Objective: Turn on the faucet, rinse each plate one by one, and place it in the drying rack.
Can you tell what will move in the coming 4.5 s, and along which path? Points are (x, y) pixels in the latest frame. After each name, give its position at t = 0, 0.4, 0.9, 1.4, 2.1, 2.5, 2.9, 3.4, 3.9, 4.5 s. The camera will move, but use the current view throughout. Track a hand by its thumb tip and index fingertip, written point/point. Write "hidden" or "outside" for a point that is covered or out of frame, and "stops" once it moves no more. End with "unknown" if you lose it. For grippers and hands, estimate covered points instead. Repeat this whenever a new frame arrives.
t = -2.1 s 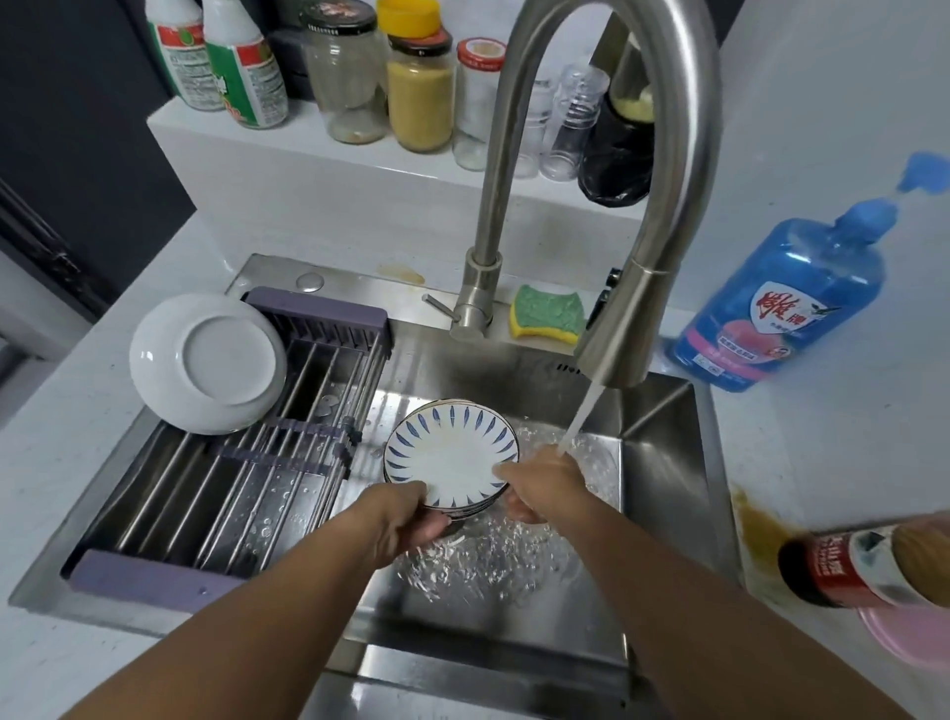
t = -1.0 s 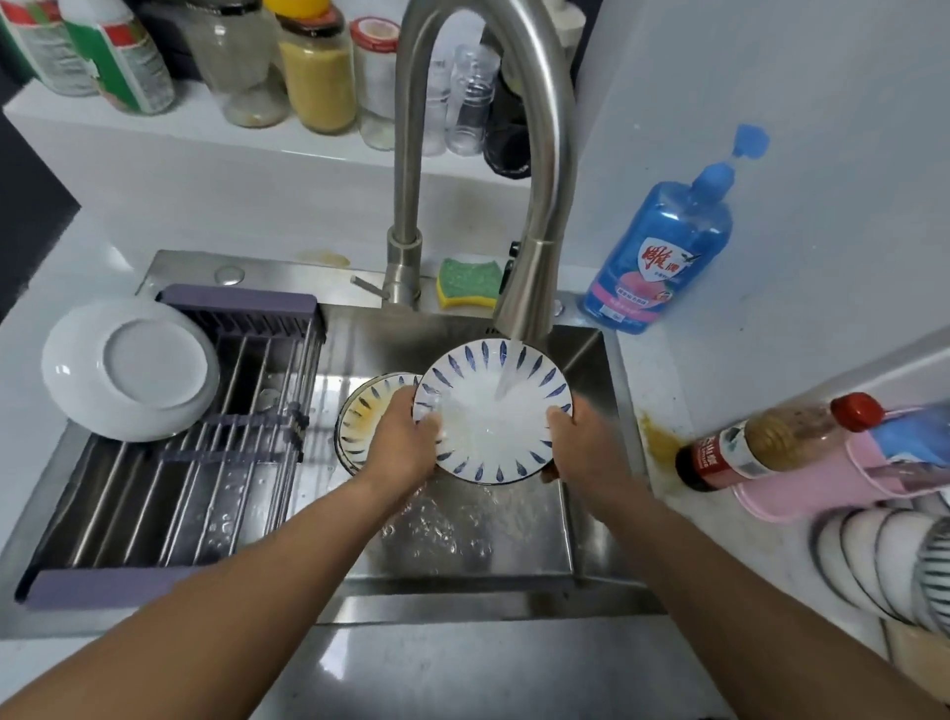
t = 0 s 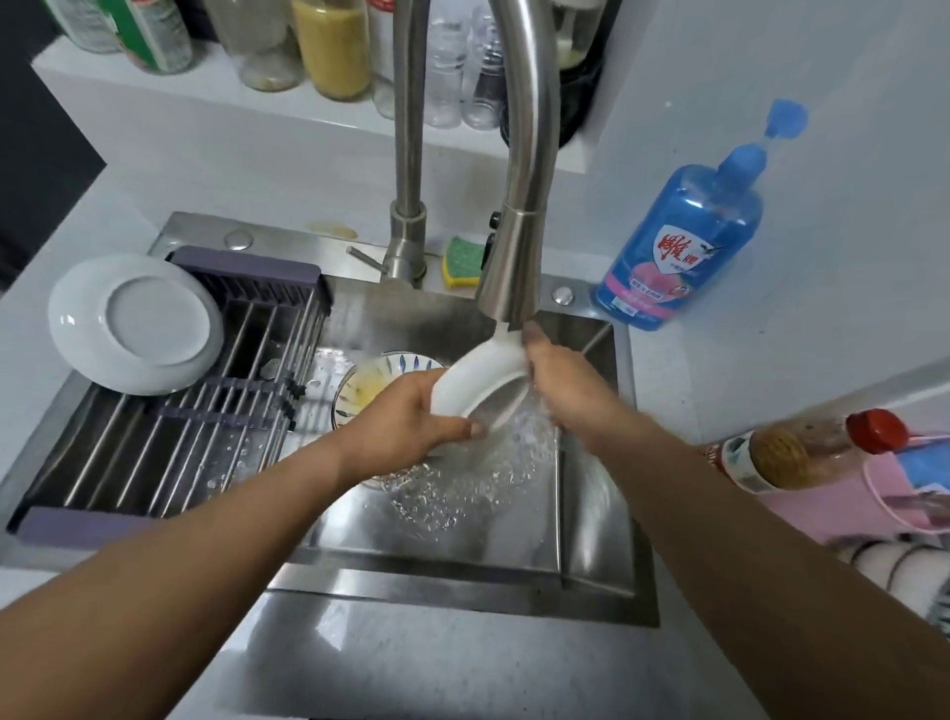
white plate with blue petal rim: (484, 386) (468, 425) (469, 401) (457, 402) (438, 378) (453, 385) (477, 396) (479, 384) (495, 384) (470, 384)
left hand: (481, 430)/(479, 398) (476, 445)/(479, 402) (436, 361)/(466, 373) (444, 356)/(465, 364) (407, 362)/(431, 365) (411, 352)/(398, 345) (450, 296)/(477, 333) (458, 382)/(463, 372) (488, 384)/(492, 348) (406, 351)/(453, 388)
right hand: (528, 319)/(523, 365) (454, 330)/(452, 339) (508, 325)/(501, 363) (451, 329)/(455, 312) (497, 328)/(485, 338) (473, 337)/(474, 344) (478, 342)/(480, 348) (538, 339)/(518, 354) (528, 343)/(520, 360) (491, 338)/(492, 357)

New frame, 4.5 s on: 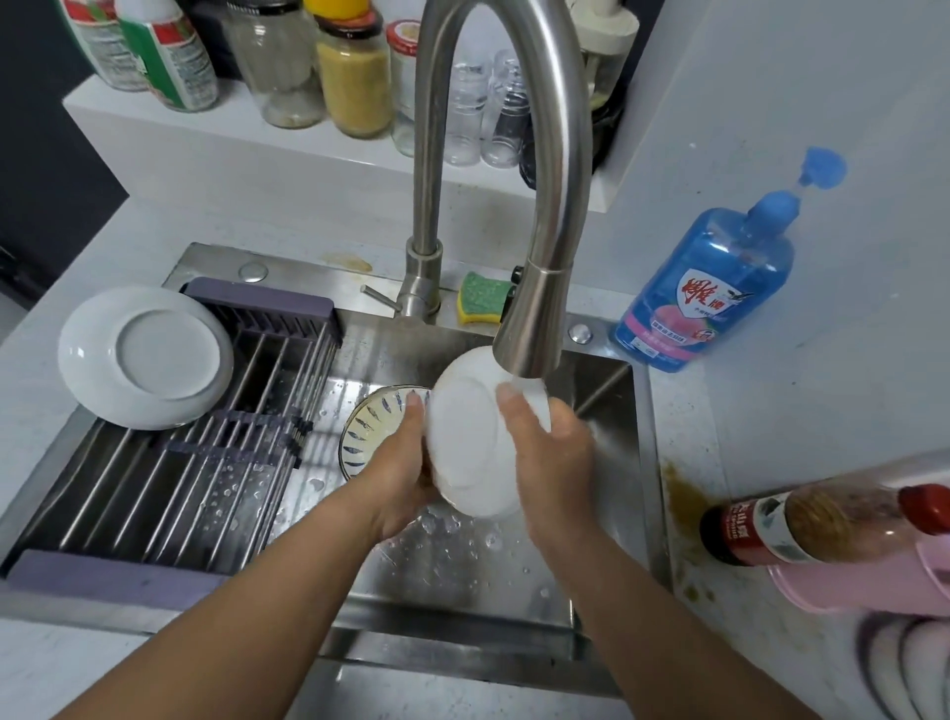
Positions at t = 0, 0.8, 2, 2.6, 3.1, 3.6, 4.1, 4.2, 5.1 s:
white plate with blue petal rim: (484, 432) (453, 457) (464, 441) (490, 440) (439, 440) (398, 428) (200, 357) (181, 353) (175, 367)
left hand: (418, 394)/(466, 431) (412, 445)/(413, 438) (440, 479)/(424, 427) (449, 485)/(423, 403) (409, 484)/(407, 453) (358, 466)/(347, 413) (169, 409)/(125, 378) (156, 404)/(108, 379) (200, 398)/(182, 416)
right hand: (508, 388)/(508, 407) (509, 463)/(511, 463) (499, 464)/(492, 464) (555, 467)/(534, 472) (519, 417)/(493, 452) (444, 441)/(465, 404) (251, 344)/(276, 308) (229, 335)/(257, 298) (185, 327)/(180, 296)

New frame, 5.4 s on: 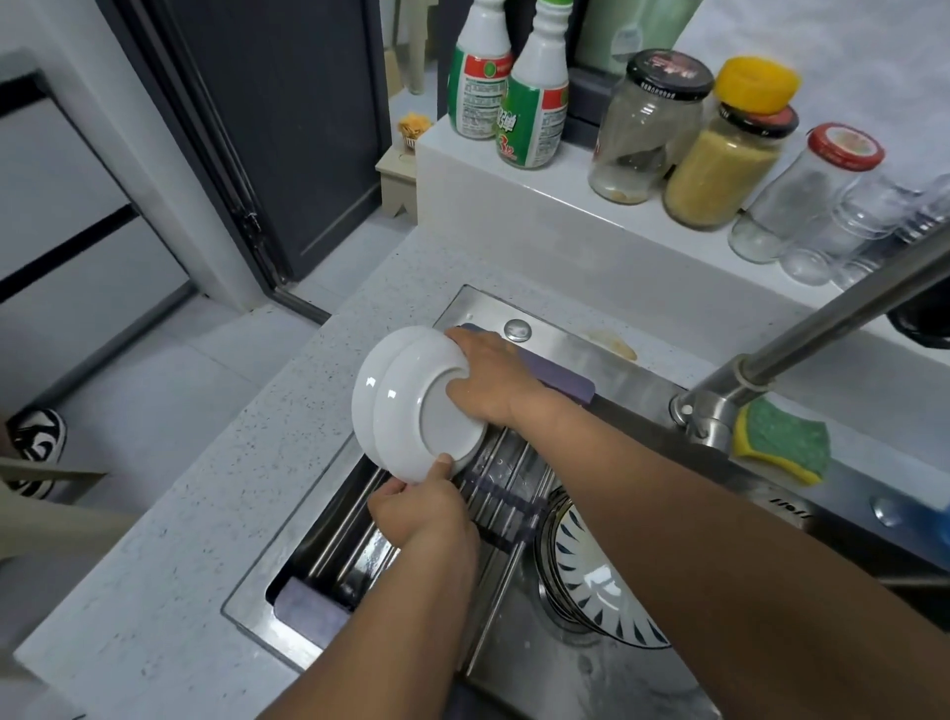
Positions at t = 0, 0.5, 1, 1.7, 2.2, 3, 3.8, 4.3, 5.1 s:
white plate with blue petal rim: (609, 576) (609, 576) (609, 576) (635, 569) (710, 611) (770, 634) (807, 664) outside (845, 695)
left hand: (454, 452)/(426, 464) (475, 452)/(432, 472) (599, 553)/(602, 551) (602, 614)/(599, 615) (650, 657)/(651, 581) (722, 642)/(726, 592) outside/(849, 713) outside/(856, 675) (871, 640)/(860, 632)
right hand: (453, 382)/(451, 332) (504, 402)/(504, 353) (634, 539)/(624, 529) (695, 607)/(690, 596) (763, 665)/(770, 655) (820, 690)/(794, 679) (877, 693)/(836, 708) (815, 618)/(777, 562) (865, 572)/(859, 550)

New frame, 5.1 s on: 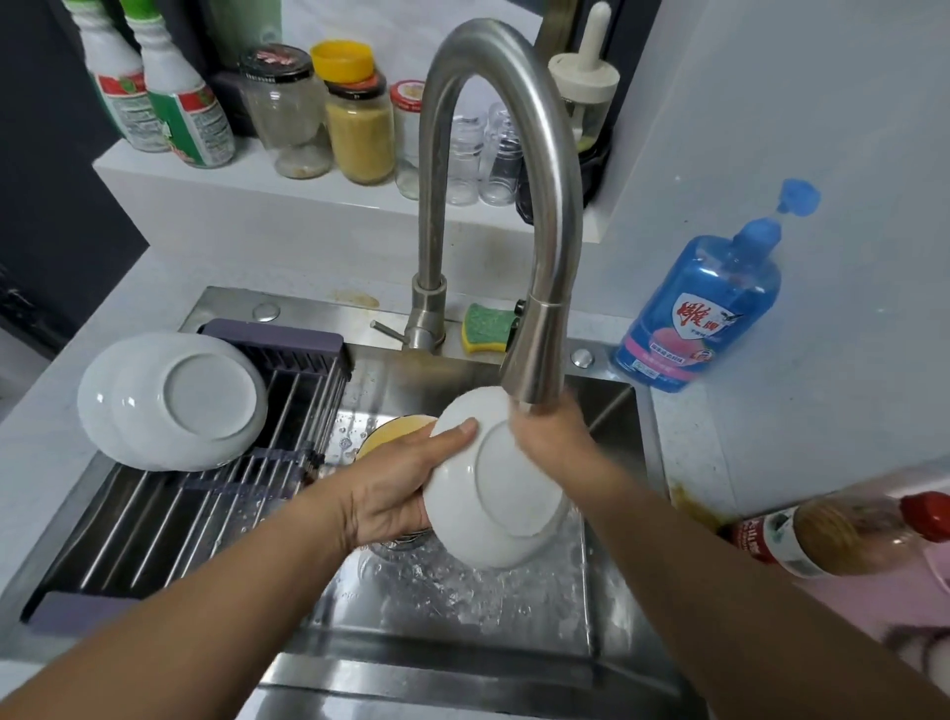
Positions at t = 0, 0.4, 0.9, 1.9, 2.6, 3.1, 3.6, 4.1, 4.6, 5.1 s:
white plate with blue petal rim: (494, 477) (448, 445) (471, 465) (494, 475) (497, 510) (473, 447) (490, 442) (485, 438) (474, 462) (478, 461)
left hand: (478, 428)/(494, 430) (436, 417)/(471, 435) (423, 441)/(448, 444) (438, 396)/(477, 439) (503, 508)/(507, 465) (385, 399)/(430, 419) (395, 417)/(437, 430) (393, 423)/(442, 468) (415, 465)/(440, 452) (431, 453)/(437, 448)
right hand: (508, 393)/(518, 383) (438, 449)/(432, 419) (518, 402)/(508, 431) (544, 395)/(525, 436) (456, 394)/(464, 420) (517, 388)/(511, 417) (528, 397)/(518, 417) (497, 434)/(501, 424) (465, 529)/(466, 503) (537, 437)/(538, 440)

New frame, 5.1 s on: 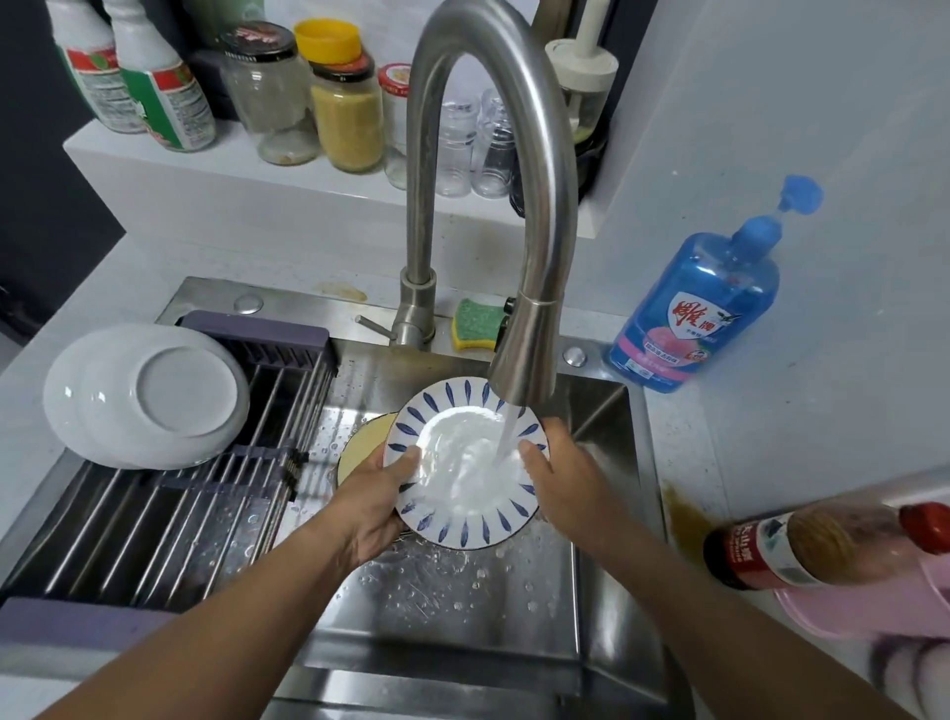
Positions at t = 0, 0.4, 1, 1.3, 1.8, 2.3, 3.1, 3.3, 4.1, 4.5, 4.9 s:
white plate with blue petal rim: (466, 462) (475, 471) (463, 431) (405, 449) (243, 409) (157, 385) (175, 396) stops
plain white plate with dark edge: (365, 448) (365, 448) (365, 448) (365, 448) (365, 448) (365, 448) (365, 448) (365, 448) (335, 455) (353, 457) (367, 456)
left hand: (418, 453)/(424, 448) (410, 459)/(428, 454) (416, 503)/(425, 447) (362, 489)/(375, 475) (167, 442)/(194, 429) (118, 437)/(112, 450) (169, 450)/(153, 468) (172, 451)/(130, 475) (349, 501)/(343, 508) (360, 511)/(354, 514) (380, 510)/(365, 493)
right hand: (527, 438)/(528, 441) (540, 454)/(532, 462) (532, 421)/(517, 429) (498, 412)/(469, 447) (286, 346)/(307, 353) (153, 316)/(200, 305) (144, 340)/(186, 322) (199, 338)/(227, 326) (440, 464)/(462, 455) (457, 470)/(459, 470) (474, 471)/(471, 466)

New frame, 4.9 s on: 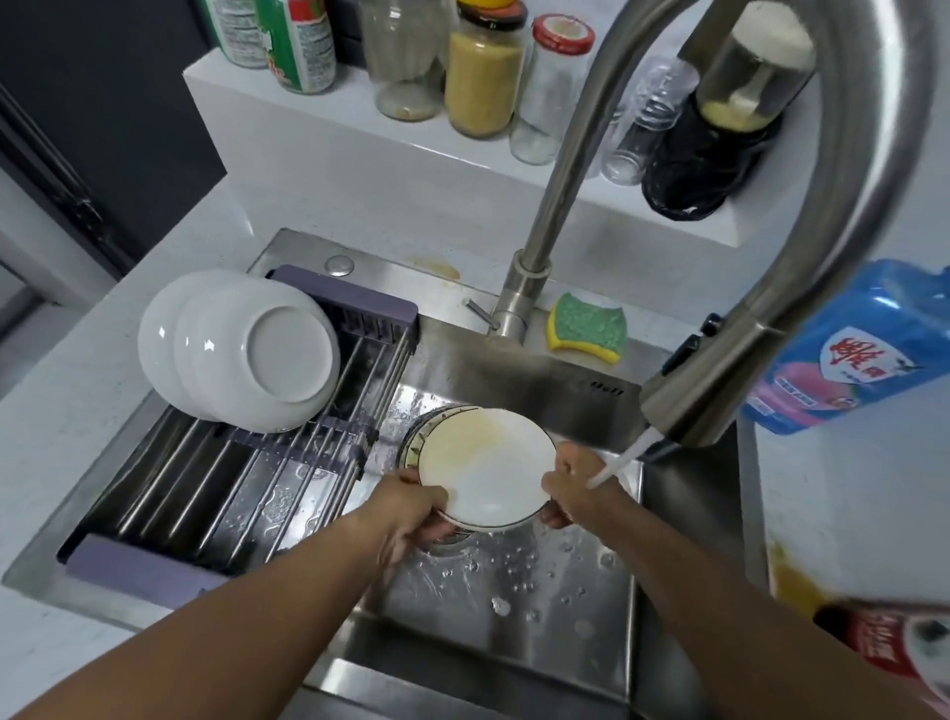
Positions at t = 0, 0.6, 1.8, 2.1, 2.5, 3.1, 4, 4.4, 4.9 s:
plain white plate with dark edge: (487, 468) (539, 474) (592, 491) (594, 516) (584, 504) (586, 451) (581, 459) (592, 509) (582, 514)
left hand: (447, 506)/(432, 484) (493, 494)/(486, 463) (563, 547)/(582, 533) (611, 536)/(603, 527) (572, 506)/(579, 487) (609, 478)/(552, 401) (619, 489)/(605, 452) (626, 571)/(628, 496) (611, 578)/(619, 497)
right hand: (554, 483)/(553, 479) (616, 468)/(609, 470) (676, 488)/(662, 521) (646, 431)/(624, 445) (624, 423)/(622, 437) (685, 384)/(667, 433) (677, 435)/(628, 455) (618, 409)/(615, 428) (599, 401)/(611, 406)

